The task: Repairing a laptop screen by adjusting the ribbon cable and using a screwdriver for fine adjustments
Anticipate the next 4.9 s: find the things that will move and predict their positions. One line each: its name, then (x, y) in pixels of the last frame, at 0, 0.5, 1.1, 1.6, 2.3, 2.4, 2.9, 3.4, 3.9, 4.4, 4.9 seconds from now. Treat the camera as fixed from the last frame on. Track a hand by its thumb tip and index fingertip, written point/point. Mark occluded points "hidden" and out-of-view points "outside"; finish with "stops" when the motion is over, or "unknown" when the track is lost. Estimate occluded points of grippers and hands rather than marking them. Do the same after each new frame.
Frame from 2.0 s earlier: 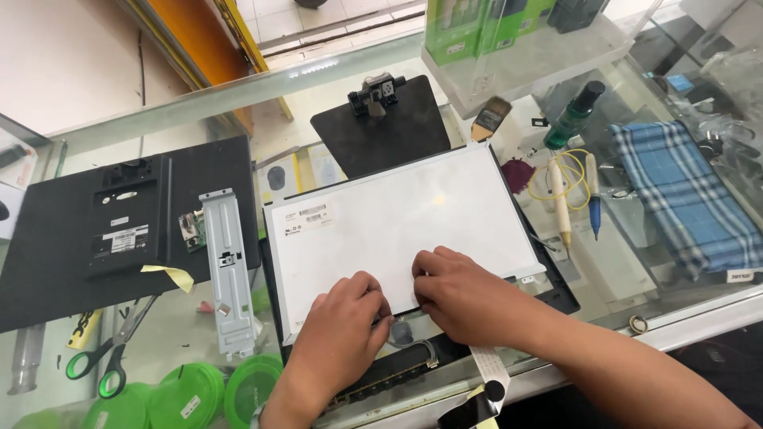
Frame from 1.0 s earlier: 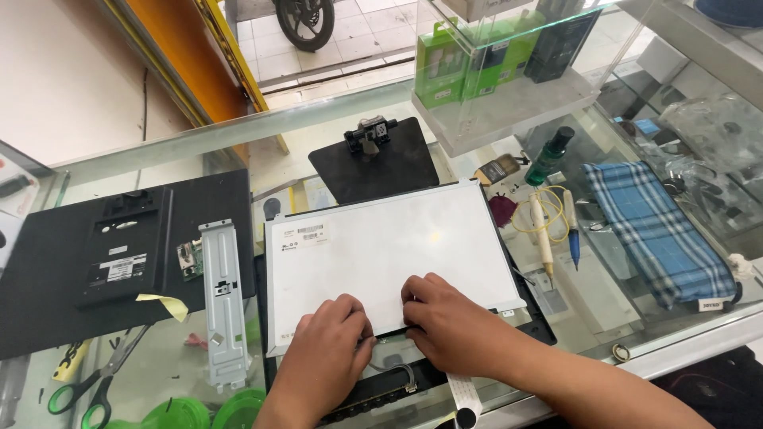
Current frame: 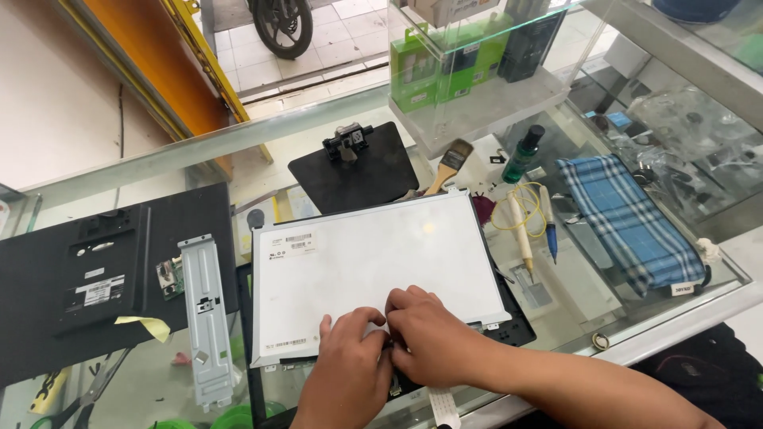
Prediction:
left hand: (385, 351)/(383, 356) (387, 353)/(385, 355) (389, 355)/(386, 356) (387, 352)/(384, 355) (387, 354)/(385, 356) (386, 354)/(384, 355) (382, 369)/(384, 366) (358, 344)/(366, 325) (361, 365)/(371, 344) (361, 352)/(368, 336) (348, 364)/(354, 324)
right hand: (396, 344)/(402, 349) (407, 329)/(402, 338) (431, 317)/(416, 328) (445, 332)/(439, 350) (435, 344)/(443, 356) (436, 325)/(434, 340) (453, 342)/(448, 324) (460, 350)/(449, 326) (422, 287)/(416, 285) (417, 274)/(413, 262) (444, 247)/(470, 227)

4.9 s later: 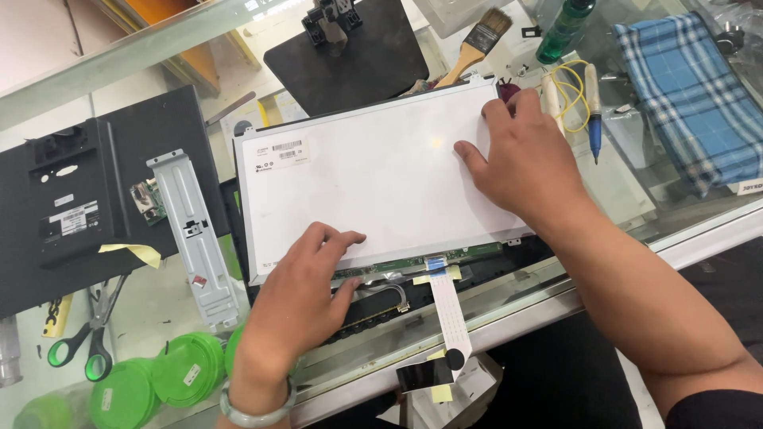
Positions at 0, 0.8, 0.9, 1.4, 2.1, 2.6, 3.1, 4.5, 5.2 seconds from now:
LCD panel with white back and ribbon cable: (377, 180) (384, 166) (382, 160) (388, 149) (378, 164) (339, 165) (330, 160) (342, 162) (342, 163)
left hand: (356, 281)/(360, 240) (350, 281)/(311, 206) (364, 288)/(341, 213) (351, 258)/(356, 258) (276, 270)/(251, 275) (275, 239)/(274, 236) (336, 243)/(339, 251) (380, 243)/(372, 266) (368, 241)/(367, 262)
right hand: (462, 146)/(495, 120) (504, 81)/(509, 63) (510, 73)/(513, 58) (531, 78)/(509, 46) (506, 75)/(513, 79) (485, 103)/(464, 101) (481, 118)/(454, 117) (405, 234)/(407, 233) (408, 243)/(413, 240)

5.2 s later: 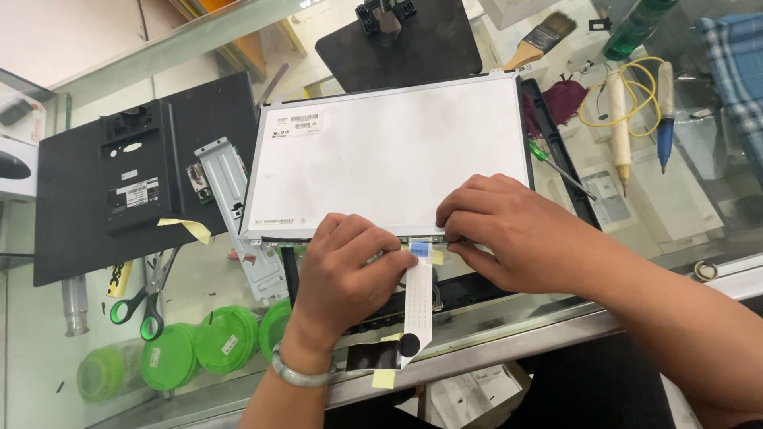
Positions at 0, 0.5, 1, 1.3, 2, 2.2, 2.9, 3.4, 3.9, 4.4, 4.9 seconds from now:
LCD panel with white back and ribbon cable: (387, 160) (386, 162) (388, 163) (388, 162) (384, 157) (399, 160) (424, 156) (431, 157) (433, 148) (435, 156) (476, 141)
left hand: (408, 241)/(405, 262) (397, 253)/(405, 265) (368, 263)/(382, 236) (357, 254)/(367, 246) (324, 229)/(331, 238) (326, 237)/(339, 247) (287, 222)/(282, 227) (264, 219)/(282, 229) (289, 214)/(302, 218) (299, 215)/(309, 222) (248, 233)/(212, 237)
right hand: (448, 245)/(453, 243) (451, 253)/(449, 250) (456, 255)/(449, 248) (458, 248)/(451, 248) (485, 198)/(486, 205) (509, 185)/(507, 207) (569, 139)/(569, 156) (606, 131)/(630, 132) (619, 84)/(647, 114) (583, 138)/(620, 124) (627, 97)/(635, 118)

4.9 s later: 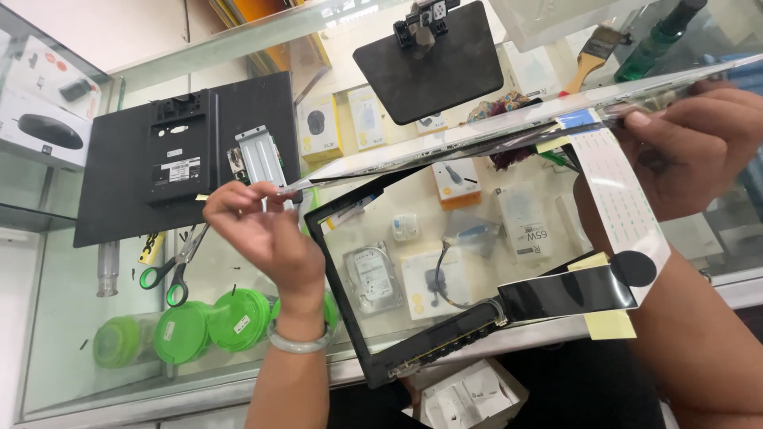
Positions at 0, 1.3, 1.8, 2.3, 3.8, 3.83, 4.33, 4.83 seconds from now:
LCD panel with white back and ribbon cable: (501, 131) (492, 151) (484, 152) (518, 133) (479, 130) (478, 132) (475, 130) (462, 136)
left hand: (288, 204)/(260, 202) (319, 215)/(303, 220) (315, 205)/(253, 165) (402, 118)/(395, 134) (365, 169)/(374, 176) (365, 169)/(374, 176) (364, 166)/(372, 170) (362, 165)/(368, 169)
right hand: (629, 101)/(636, 119) (666, 61)/(682, 105) (632, 68)/(643, 85) (649, 67)/(644, 74) (623, 87)/(605, 101) (620, 89)/(604, 101) (646, 91)/(622, 91) (696, 101)/(672, 103)

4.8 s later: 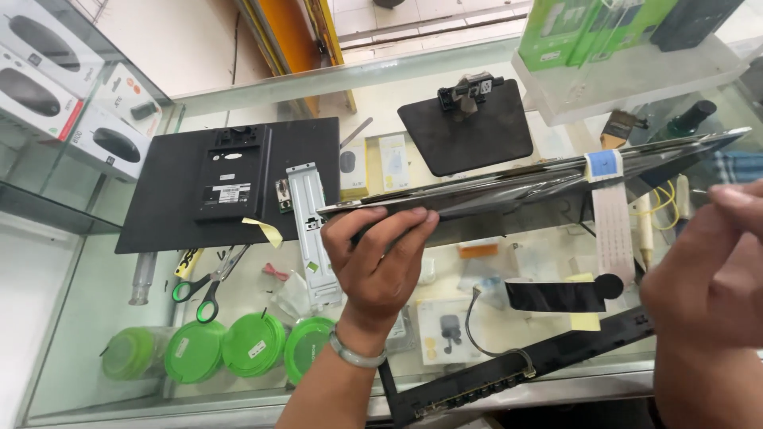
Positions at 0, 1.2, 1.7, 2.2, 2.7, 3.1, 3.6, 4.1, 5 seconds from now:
LCD panel with white back and ribbon cable: (519, 199) (479, 198) (458, 206) (443, 212) (451, 220) (465, 216) (491, 204) (453, 203) (437, 175)
green-handled screwdriver: hidden hidden hidden hidden hidden hidden hidden (621, 240) (567, 218)
left hand: (426, 213)/(432, 217) (419, 212)/(427, 215) (347, 214)/(314, 232) (370, 193)/(319, 176) (368, 187)/(334, 177) (373, 188)/(347, 178) (374, 186)/(349, 180) (343, 183)/(313, 176) (290, 193)/(267, 187)
right hand: (719, 196)/(699, 195) (444, 176)/(441, 184) (425, 190)/(441, 177) (415, 176)/(437, 170) (420, 157)/(427, 154) (425, 158)/(428, 150) (424, 156)/(423, 155) (716, 166)/(697, 167) (563, 220)/(575, 215)

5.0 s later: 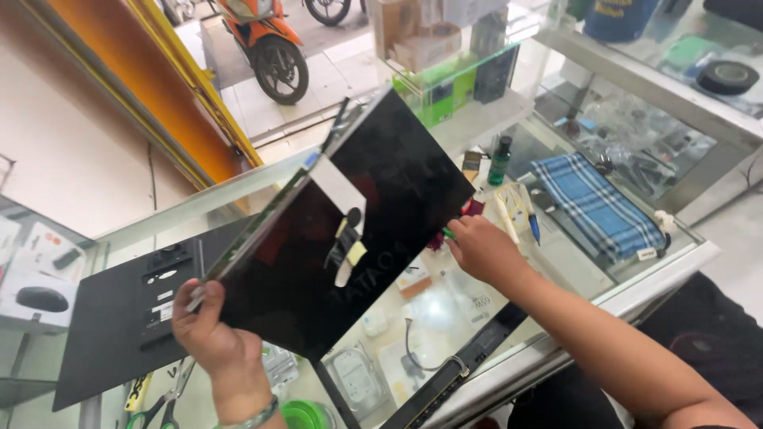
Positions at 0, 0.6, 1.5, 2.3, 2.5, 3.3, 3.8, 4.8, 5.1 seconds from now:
LCD panel with white back and ribbon cable: (340, 232) (348, 254) (353, 253) stops
green-handled screwdriver: (453, 237) (515, 230) (330, 243) (333, 255) (331, 256) (338, 259) (333, 261) (327, 267) (330, 272)
left hand: (218, 281)/(196, 281) (241, 266)/(222, 262) (279, 263)/(268, 255) (279, 266)/(271, 258) (278, 266)/(270, 258) (279, 267)/(271, 259) (279, 268)/(271, 260) (282, 271)/(275, 263) (284, 273)/(277, 265)
right hand: (450, 240)/(457, 233) (509, 217)/(510, 184) (343, 253)/(336, 240) (345, 266)/(335, 250) (344, 269)/(334, 254) (348, 280)/(339, 258) (345, 281)/(332, 264) (326, 293)/(319, 270) (339, 287)/(326, 272)

